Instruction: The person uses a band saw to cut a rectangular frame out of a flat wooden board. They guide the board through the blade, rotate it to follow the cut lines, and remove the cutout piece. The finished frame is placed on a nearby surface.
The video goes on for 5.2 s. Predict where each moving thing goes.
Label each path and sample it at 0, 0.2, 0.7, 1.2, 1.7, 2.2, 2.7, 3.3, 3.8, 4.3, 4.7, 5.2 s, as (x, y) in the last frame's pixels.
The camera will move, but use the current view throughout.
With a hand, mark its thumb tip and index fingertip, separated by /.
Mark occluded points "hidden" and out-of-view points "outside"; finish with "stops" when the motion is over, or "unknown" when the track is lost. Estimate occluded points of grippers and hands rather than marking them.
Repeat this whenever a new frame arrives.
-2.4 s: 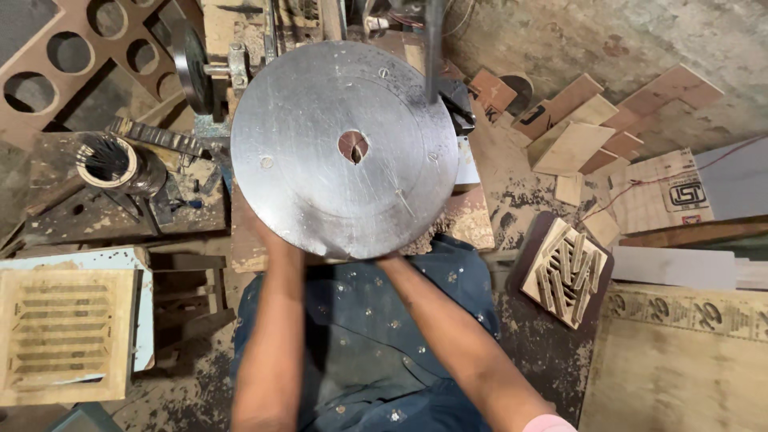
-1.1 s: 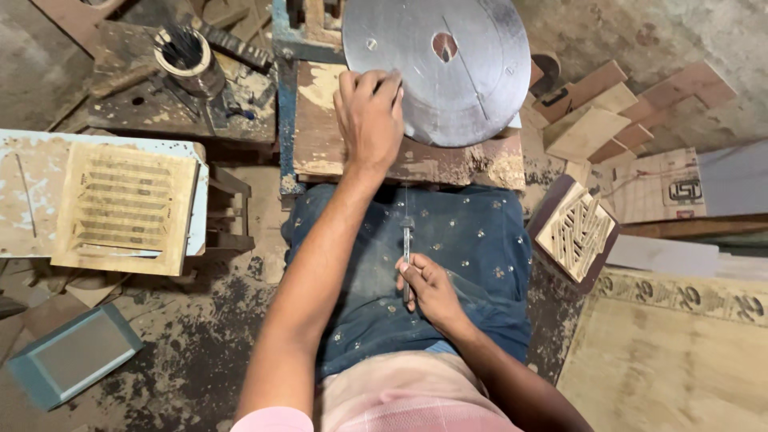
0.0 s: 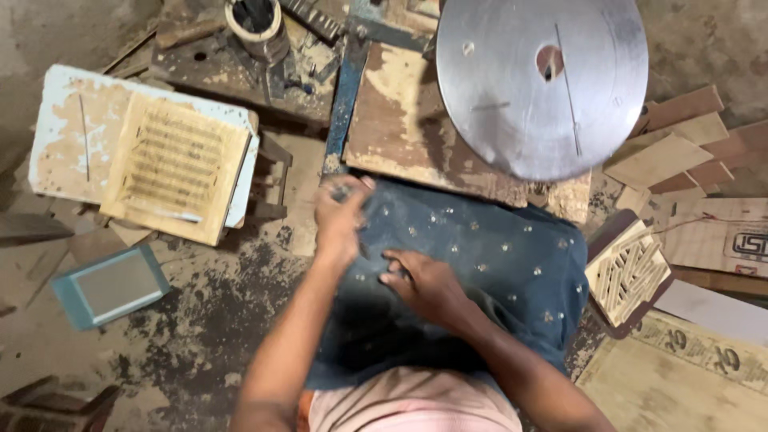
metal blade clamp with rod: (341, 193) (299, 90) (296, 121) (295, 117) (297, 109) (300, 99) (304, 85) (371, 248) (390, 269) (372, 283) (344, 295) (330, 292)
L-shaped hex key: hidden hidden hidden hidden hidden hidden hidden (418, 263) (413, 296) (407, 313) (378, 292) hidden
left hand: (367, 182)/(358, 180) (320, 84)/(307, 91) (308, 74)/(308, 75) (312, 76)/(308, 75) (315, 69)/(312, 69) (312, 67)/(309, 64) (325, 75)/(333, 75) (363, 236)/(376, 252) (383, 254)/(396, 265) (385, 266)/(386, 286) (355, 276)/(359, 291) (340, 275)/(343, 295)
right hand: (390, 278)/(392, 255) (437, 278)/(435, 259) (465, 284)/(465, 266) (465, 286)/(464, 269) (465, 276)/(466, 263) (465, 269)/(463, 265) (435, 243)/(442, 227) (427, 263)/(421, 282) (412, 266)/(408, 287) (396, 275)/(396, 296) (364, 279)/(371, 298) (353, 278)/(352, 292)

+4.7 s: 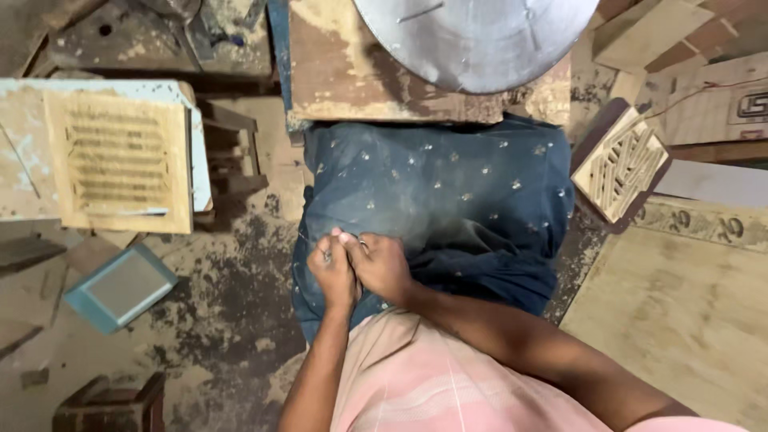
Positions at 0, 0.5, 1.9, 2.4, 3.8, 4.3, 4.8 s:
metal blade clamp with rod: (331, 254) (317, 254) (486, 202) (481, 194) (467, 88) (466, 86) (467, 81)
L-shaped hex key: (362, 245) hidden outside stops
long thin saw blade: hidden hidden (513, 143) (516, 142) (508, 24) (502, 10) (507, 2)
left hand: (338, 234)/(346, 247) (323, 235)/(330, 254) (481, 222)/(496, 220) (469, 216)/(484, 208) (459, 101)/(464, 98) (460, 102)/(462, 86) (462, 98)/(469, 85)
right hand: (345, 236)/(359, 252) (334, 236)/(339, 249) (494, 183)/(477, 198) (489, 182)/(477, 193) (529, 34)/(525, 20) (485, 57)/(484, 44) (481, 58)/(483, 44)

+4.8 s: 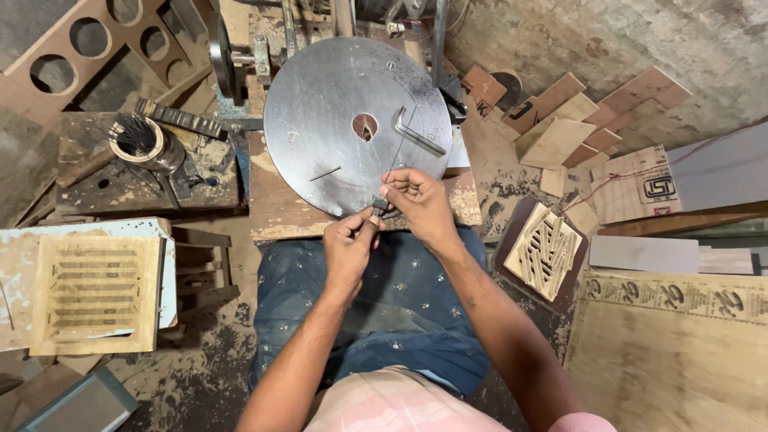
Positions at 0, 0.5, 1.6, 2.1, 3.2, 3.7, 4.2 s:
metal blade clamp with rod: (379, 205) (380, 227) (337, 270) (332, 251) (260, 334) (248, 344) (238, 396)
L-shaped hex key: (415, 136) (415, 136) (406, 151) hidden hidden hidden hidden
long thin saw blade: (398, 152) (395, 175) (349, 209) hidden (236, 297) (200, 297) hidden
left hand: (376, 217)/(382, 207) (377, 236)/(384, 251) (335, 283)/(334, 269) (318, 251)/(329, 245) (249, 336)/(259, 326) (252, 334)/(251, 339) (214, 382)/(218, 380)
right hand: (384, 190)/(384, 180) (395, 220)/(390, 200) (415, 137)/(407, 119) (388, 219)/(385, 215) (425, 264)/(421, 260) (402, 402)/(403, 369) (507, 355)/(490, 343)

